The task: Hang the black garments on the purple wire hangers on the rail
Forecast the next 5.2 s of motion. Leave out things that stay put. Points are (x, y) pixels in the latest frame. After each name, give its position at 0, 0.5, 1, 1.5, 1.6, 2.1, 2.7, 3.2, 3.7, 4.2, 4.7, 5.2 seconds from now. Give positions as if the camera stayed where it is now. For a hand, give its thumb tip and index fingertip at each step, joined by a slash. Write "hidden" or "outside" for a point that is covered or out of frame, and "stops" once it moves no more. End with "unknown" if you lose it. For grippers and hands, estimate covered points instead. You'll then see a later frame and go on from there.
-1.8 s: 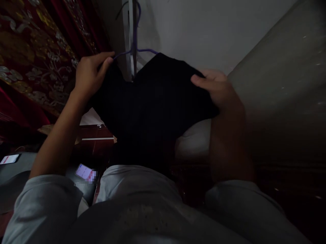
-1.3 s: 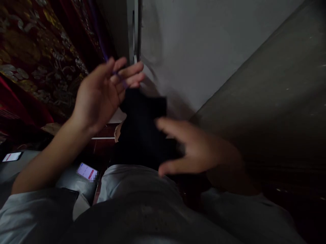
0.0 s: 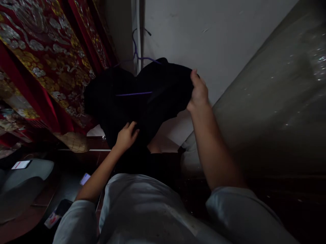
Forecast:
black zip-up garment: (138, 108) (142, 121) (142, 121) (141, 121) (142, 121) (140, 121) (140, 124) (141, 120) (141, 123) (148, 133) (146, 141) (153, 164)
purple wire hanger: (135, 68) (139, 92) stops
left hand: (137, 130)/(137, 123) (141, 145)/(129, 137) (142, 149)/(143, 146) (140, 149)/(142, 145) (141, 150)/(142, 146) (143, 149)/(143, 151) (141, 108)/(141, 103) (143, 106)/(139, 106) unknown

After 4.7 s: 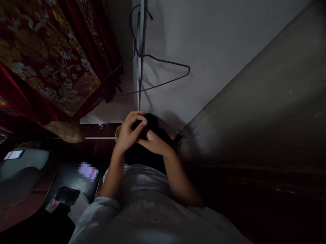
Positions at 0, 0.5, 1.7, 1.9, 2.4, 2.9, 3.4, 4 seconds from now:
black zip-up garment: (145, 132) (153, 157) (137, 127) (136, 124) (146, 117) (153, 116) (142, 112) (147, 108)
purple wire hanger: (139, 68) (139, 68) (140, 69) (139, 68) (137, 58) (136, 55) (136, 59) (126, 64)
left hand: (145, 121)/(147, 123) (132, 149)/(123, 150) (111, 98)/(110, 95) (111, 80)/(112, 72) (105, 72)/(108, 69) (103, 67)/(104, 73) (104, 77)/(104, 76) (105, 78)/(102, 82)
right hand: (134, 139)/(133, 136) (172, 138)/(175, 134) (154, 92)/(166, 98) (149, 91)/(159, 99) (186, 74)/(184, 85) unknown

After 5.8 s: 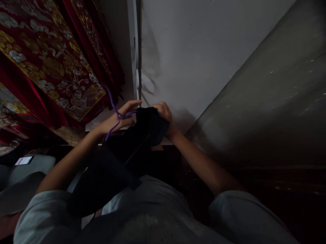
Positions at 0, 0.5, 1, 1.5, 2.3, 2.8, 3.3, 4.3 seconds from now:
black zip-up garment: (120, 159) (133, 101) (135, 117) (140, 116) (140, 115) (137, 114) (136, 115) (142, 125)
purple wire hanger: (120, 121) (147, 60) (141, 77) stops
right hand: (154, 112)/(151, 110) (172, 84)/(176, 71) (159, 120)/(162, 117) (146, 130)/(151, 137) (141, 138)/(142, 147) (143, 135)/(142, 137) (140, 89)/(140, 98) (137, 147)/(138, 151)

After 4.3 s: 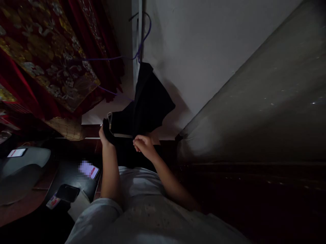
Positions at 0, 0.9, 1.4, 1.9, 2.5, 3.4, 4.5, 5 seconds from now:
black zip-up garment: (140, 119) (141, 141) (144, 138) (154, 143) (133, 129) (143, 124) (137, 123) (156, 109)
purple wire hanger: (131, 66) (131, 66) (131, 66) (131, 66) (131, 66) (131, 66) (144, 68) (139, 57)
left hand: (107, 118)/(112, 120) (137, 129)/(138, 130) (145, 129)/(150, 127) (139, 142)/(133, 144) unknown
right hand: (134, 141)/(135, 145) (138, 139)/(138, 129) (135, 144)/(132, 144) (172, 132)/(177, 123) (145, 91)/(148, 92) (163, 90)/(167, 91) (172, 93)/(176, 82) unknown

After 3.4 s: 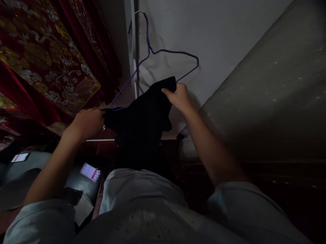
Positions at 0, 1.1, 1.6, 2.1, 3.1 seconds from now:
black zip-up garment: (142, 125) (135, 125) (153, 110) (147, 114) (111, 149)
purple wire hanger: (153, 66) (140, 70) (135, 59) (138, 65) (100, 123)
left hand: (102, 118)/(105, 119) (108, 80)/(114, 78) (104, 73)/(102, 77) (108, 83)/(109, 86) (98, 125)/(98, 130)
right hand: (161, 91)/(165, 92) (169, 93)/(172, 83) unknown

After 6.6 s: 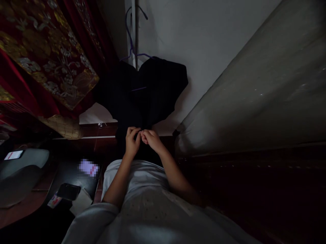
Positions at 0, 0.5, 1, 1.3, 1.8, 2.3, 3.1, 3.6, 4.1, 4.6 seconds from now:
black zip-up garment: (140, 102) (140, 102) (136, 102) (138, 108) (133, 102) (139, 111) (142, 134) (137, 123) (141, 123) (134, 118)
purple wire hanger: (134, 62) (134, 62) (134, 62) (134, 62) (134, 62) (134, 62) (134, 62) (134, 62) (149, 59) (135, 64)
left hand: (140, 132)/(142, 130) (142, 133)/(143, 134) (137, 134)/(138, 134) (133, 98)/(129, 87) (115, 77)/(112, 79) unknown
right hand: (141, 131)/(144, 138) (143, 130)/(143, 136) (145, 73)/(142, 83) (136, 79)/(137, 93) (136, 99)/(136, 108) (141, 128)/(144, 137) (139, 123)/(138, 118) (151, 85)/(151, 76) (162, 85)/(167, 89) (164, 83)/(159, 76)

